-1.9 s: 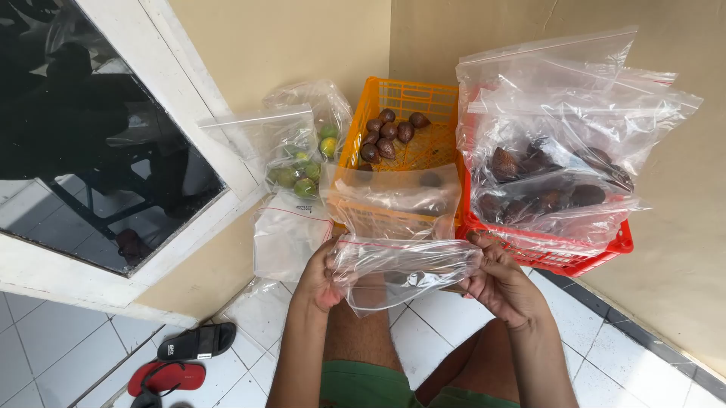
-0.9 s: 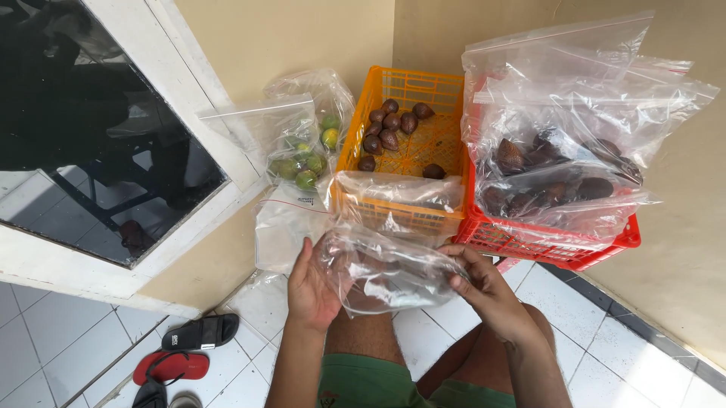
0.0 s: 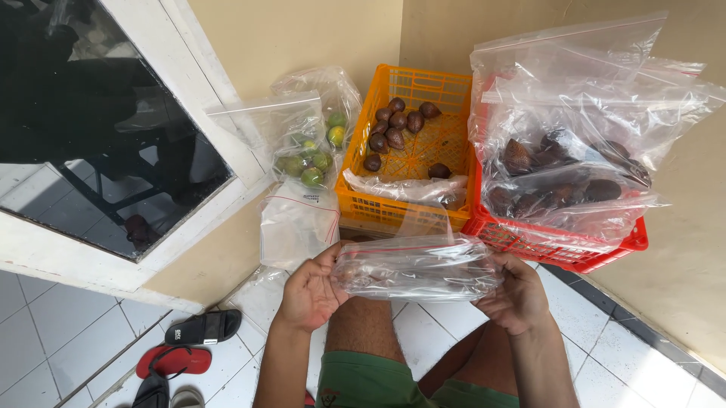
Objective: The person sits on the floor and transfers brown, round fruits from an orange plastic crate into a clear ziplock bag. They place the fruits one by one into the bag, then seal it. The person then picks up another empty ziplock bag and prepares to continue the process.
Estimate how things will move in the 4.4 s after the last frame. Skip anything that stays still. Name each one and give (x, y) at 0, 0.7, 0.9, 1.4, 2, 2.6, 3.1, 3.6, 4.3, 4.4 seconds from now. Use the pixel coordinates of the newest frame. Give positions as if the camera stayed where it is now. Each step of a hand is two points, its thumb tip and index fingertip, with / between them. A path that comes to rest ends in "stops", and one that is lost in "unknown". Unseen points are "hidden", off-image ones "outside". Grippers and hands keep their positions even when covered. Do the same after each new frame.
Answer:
clear ziplock bag with red seal: (415, 265) (403, 247) (419, 261) (390, 271) (379, 256) (406, 252) (405, 253) (400, 255) (412, 263) (413, 257)
left hand: (330, 269)/(354, 244) (359, 230)/(351, 226) (367, 276)/(360, 246) (333, 259)/(344, 258) (324, 224)/(324, 229) (366, 261)/(368, 254) (371, 264)/(380, 216) (345, 259)/(365, 219) (354, 265)/(368, 225) (349, 265)/(365, 222)
right hand: (490, 255)/(479, 257) (469, 243)/(456, 233) (493, 242)/(474, 240) (447, 280)/(449, 304) (448, 287)/(446, 268) (443, 272)/(448, 232) (439, 285)/(446, 230) (440, 282)/(445, 242) (483, 273)/(470, 251) (479, 263)/(479, 221)

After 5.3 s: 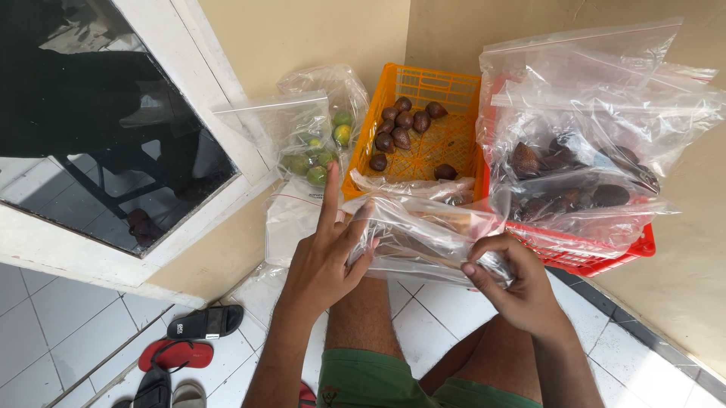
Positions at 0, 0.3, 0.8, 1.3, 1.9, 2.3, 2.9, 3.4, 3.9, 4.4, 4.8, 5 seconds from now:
clear ziplock bag with red seal: (425, 240) (424, 215) (428, 197) (415, 226) (418, 243) (415, 242) (414, 237) (438, 233) (422, 227) (417, 277) (410, 246) (417, 260)
left hand: (373, 240)/(371, 200) (363, 236)/(388, 180) (370, 223)/(406, 178) (362, 221)/(373, 220) (356, 231)/(361, 229) (349, 249)/(336, 214) (362, 260)/(349, 248) (364, 253)/(369, 249) (354, 250)/(358, 247) (337, 258)/(348, 265) (341, 258)/(346, 224) (323, 259)/(347, 238)
right hand: (469, 268)/(473, 259) (490, 217)/(477, 210) (483, 204)/(483, 192) (456, 235)/(445, 239) (486, 241)/(474, 238) (497, 237)/(482, 225) (459, 250)/(468, 229) (506, 245)/(509, 235) (471, 266)/(475, 255) (509, 269)/(492, 286) (480, 258)/(477, 241) (500, 248)/(498, 247)

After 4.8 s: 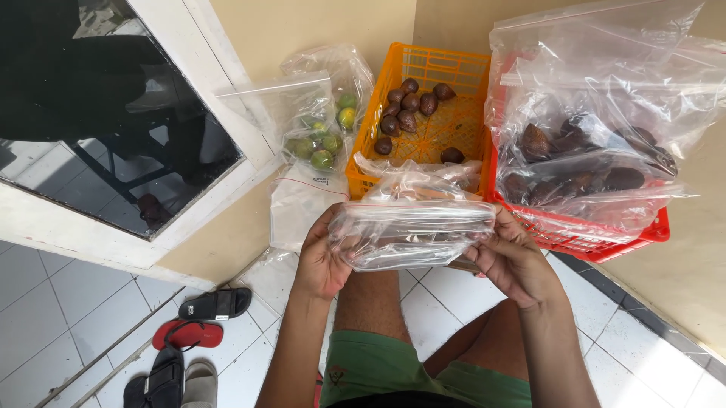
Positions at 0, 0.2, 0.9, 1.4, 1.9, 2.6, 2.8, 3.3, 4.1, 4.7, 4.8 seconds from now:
clear ziplock bag with red seal: (413, 227) (421, 241) (427, 242) (392, 221) (438, 210) (431, 222) (417, 210) (426, 137) (427, 118) (427, 120) (426, 114)
left hand: (344, 239)/(349, 205) (326, 240)/(350, 220) (323, 211)/(367, 243) (317, 226)/(315, 206) (374, 259)/(372, 231) (382, 248)/(385, 235) (361, 222)/(335, 213) (396, 163)/(398, 94) (404, 138)/(413, 96) (408, 130)/(415, 100) (403, 121)/(416, 93)
right hand: (484, 239)/(482, 222) (506, 229)/(504, 228) (519, 207)/(484, 226) (467, 240)/(478, 239) (465, 225)/(490, 195) (477, 236)/(480, 198) (450, 217)/(476, 177) (440, 176)/(458, 112) (459, 129)/(448, 103) (445, 126)/(438, 106) (441, 123)/(430, 109)

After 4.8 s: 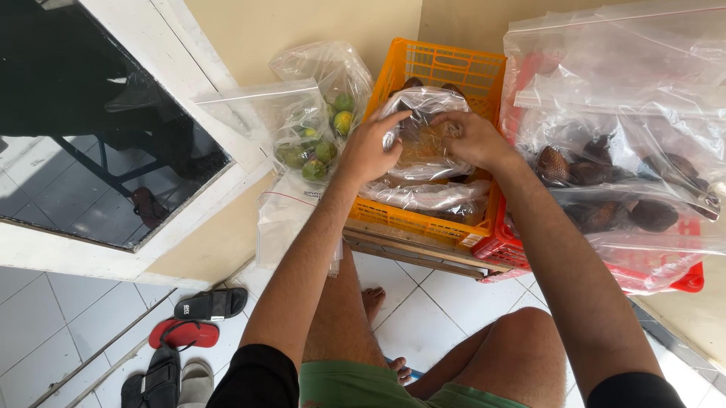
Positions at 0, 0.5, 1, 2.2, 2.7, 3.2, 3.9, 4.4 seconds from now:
clear ziplock bag with red seal: (424, 134) (428, 142) (417, 134) (433, 148) (440, 141) stops
dark brown salak fruit: hidden hidden (458, 174) (445, 159) (428, 163) (418, 147) (419, 144) (424, 141)
left hand: (398, 144)/(413, 112) (402, 157)/(414, 127) (399, 138)/(387, 106) (411, 165)/(416, 123) (409, 163)/(416, 123) (405, 167)/(415, 118) (408, 164)/(416, 126) (411, 144)/(408, 111)
right hand: (441, 142)/(430, 124) (451, 152)/(445, 130) (478, 167)/(474, 169) (446, 169)/(449, 153) (428, 174)/(423, 162) (412, 162)/(414, 145) (421, 155)/(419, 139) (425, 150)/(425, 141)

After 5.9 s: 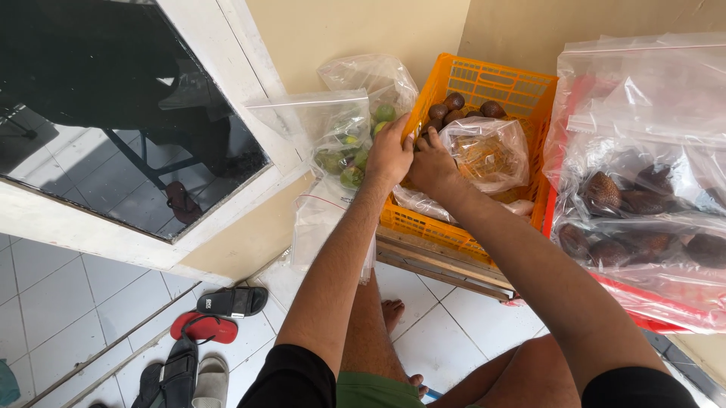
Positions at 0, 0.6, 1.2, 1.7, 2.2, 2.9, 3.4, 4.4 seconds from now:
clear ziplock bag with red seal: (483, 155) (483, 155) (484, 158) (482, 158) (483, 157) (479, 159) (476, 163) (478, 169)
dark brown salak fruit: hidden (432, 165) (471, 163) (458, 177) (454, 163) (459, 161) (451, 169) (451, 169)
pointed brown salak fruit: (492, 110) (492, 110) (492, 110) (492, 110) (492, 110) (492, 110) (490, 109) (493, 134)
left hand: (411, 135)/(408, 112) (409, 132)/(407, 111) (441, 179)/(446, 180) (437, 181)/(444, 179) (439, 178)/(444, 174) (433, 173)/(439, 172) stops
right hand: (413, 172)/(414, 166) (429, 186)/(427, 169) (458, 178)/(469, 166) (453, 190)/(445, 180) (451, 179)/(451, 167) (455, 173)/(456, 166) (488, 102)/(483, 102) (500, 141)/(500, 133)

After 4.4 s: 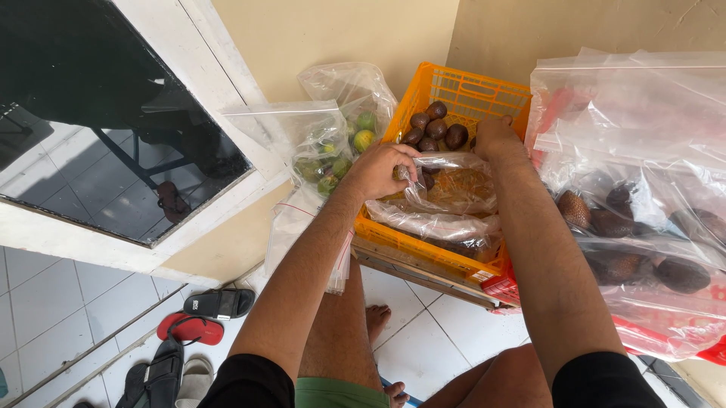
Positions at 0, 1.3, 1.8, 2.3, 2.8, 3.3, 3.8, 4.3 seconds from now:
clear ziplock bag with red seal: (451, 182) (448, 168) (447, 170) (449, 168) (448, 170) (445, 177) (446, 180) (449, 174)
pointed brown salak fruit: (475, 143) (448, 156) (449, 162) stops
brown salak fruit: (456, 136) (456, 136) (456, 136) (456, 136) (456, 136) (453, 136) (457, 137) (454, 109)
left hand: (406, 182)/(414, 182) (411, 173)/(414, 170) (411, 174)/(415, 170) (411, 174)/(415, 170) (411, 176)/(417, 151) (413, 179)/(423, 164) (411, 175)/(414, 173) (410, 172)/(415, 173)
right hand: (482, 151)/(483, 142) (445, 164)/(446, 148) (451, 162)/(455, 150) (456, 164)/(456, 147) (458, 152)/(460, 149) (454, 130)/(451, 120) (455, 145)/(452, 137) (449, 116)/(453, 103)

